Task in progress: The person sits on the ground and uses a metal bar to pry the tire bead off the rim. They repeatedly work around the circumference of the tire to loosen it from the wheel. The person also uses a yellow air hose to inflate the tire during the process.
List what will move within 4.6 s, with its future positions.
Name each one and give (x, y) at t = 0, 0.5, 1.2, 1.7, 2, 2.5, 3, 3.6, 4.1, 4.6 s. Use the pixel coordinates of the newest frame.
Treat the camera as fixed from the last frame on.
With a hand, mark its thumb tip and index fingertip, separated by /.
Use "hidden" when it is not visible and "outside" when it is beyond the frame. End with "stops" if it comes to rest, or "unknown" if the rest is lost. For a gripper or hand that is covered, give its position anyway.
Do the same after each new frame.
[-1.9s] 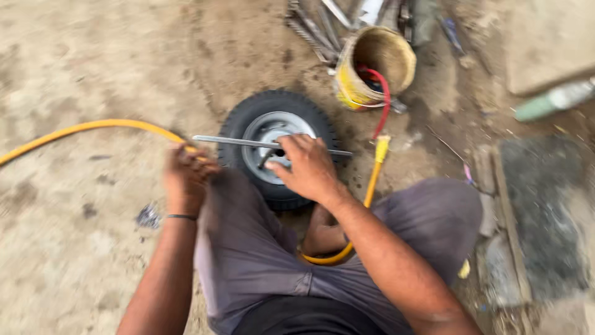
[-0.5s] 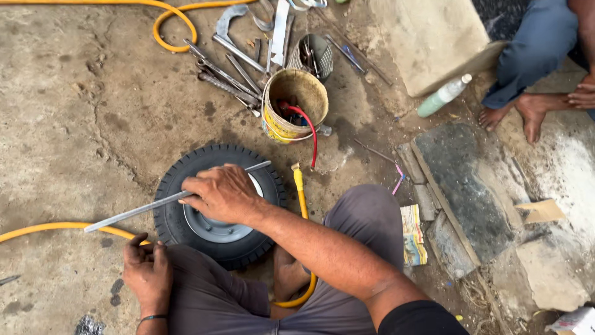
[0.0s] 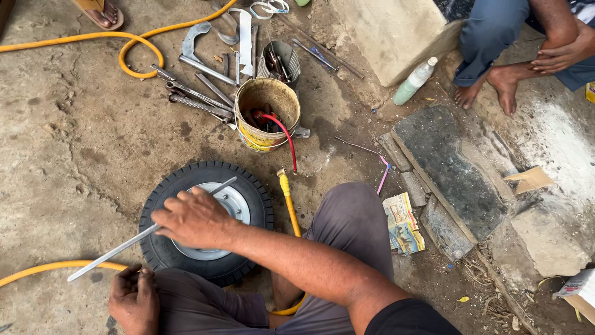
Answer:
metal T-handle socket wrench: (158, 227) (175, 205) (180, 212) (149, 209) (160, 194) (153, 205) (157, 200) (170, 207) (167, 212) (170, 181)
left hand: (143, 264)/(140, 264) (144, 264)/(139, 264) (150, 264)/(145, 263) (148, 227)/(133, 229) (143, 204)/(132, 220) (131, 172)/(120, 188) (123, 157)/(129, 130) (158, 153)/(173, 131) (157, 146)/(168, 130) (154, 244)/(141, 237)
right hand: (163, 234)/(171, 220) (171, 213)/(179, 203) (179, 224)/(176, 216) (153, 217)/(157, 200) (164, 200)/(192, 168) (195, 210)/(217, 208) (189, 235)/(208, 246) (178, 248)/(194, 269) (182, 253)/(182, 249) (185, 214)/(192, 217)

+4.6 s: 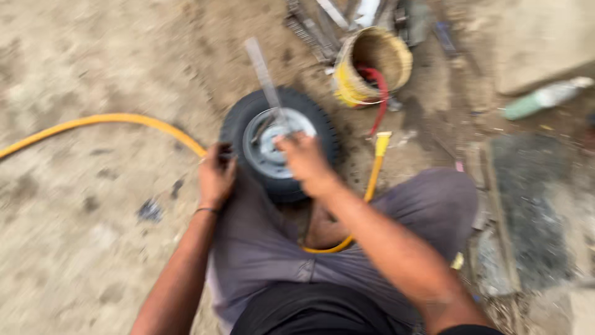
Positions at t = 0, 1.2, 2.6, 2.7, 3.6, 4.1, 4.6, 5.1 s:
metal T-handle socket wrench: (276, 107) (276, 85) (272, 99) (275, 107) (275, 98) (276, 110) (280, 100) (376, 152)
left hand: (234, 158)/(226, 147) (237, 164)/(231, 155) (232, 83)/(212, 76) (231, 75)/(218, 72) (271, 62)/(266, 59) (280, 67)/(277, 60) (280, 66)/(269, 60) (237, 157)/(229, 150)
right hand: (277, 143)/(280, 148) (293, 98)/(314, 105) (294, 115)/(314, 116) (297, 127)/(314, 122) (274, 145)/(283, 156) (261, 144)/(269, 160) (274, 129)/(277, 141) (361, 161)/(363, 171)

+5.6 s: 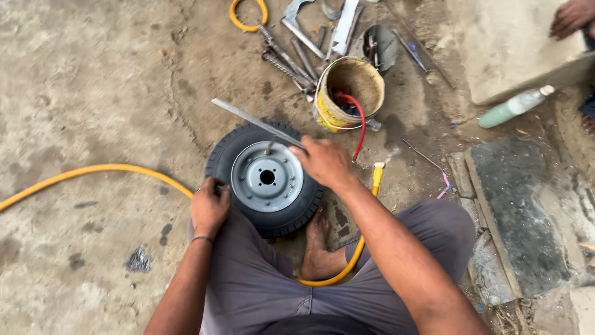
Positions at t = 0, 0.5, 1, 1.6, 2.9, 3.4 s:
metal T-handle socket wrench: (275, 133) (284, 121) (277, 120) (272, 118) (297, 123) (298, 126)
left hand: (230, 186)/(223, 182) (228, 188)/(222, 185) (191, 143)/(191, 141) (255, 89)/(252, 97) (205, 191)/(202, 186) (213, 184)/(210, 182)
right hand: (295, 147)/(310, 147) (298, 136)/(313, 142) (289, 136)/(303, 141) (283, 144)/(294, 155) (318, 147)/(325, 151) (317, 149)/(328, 158)

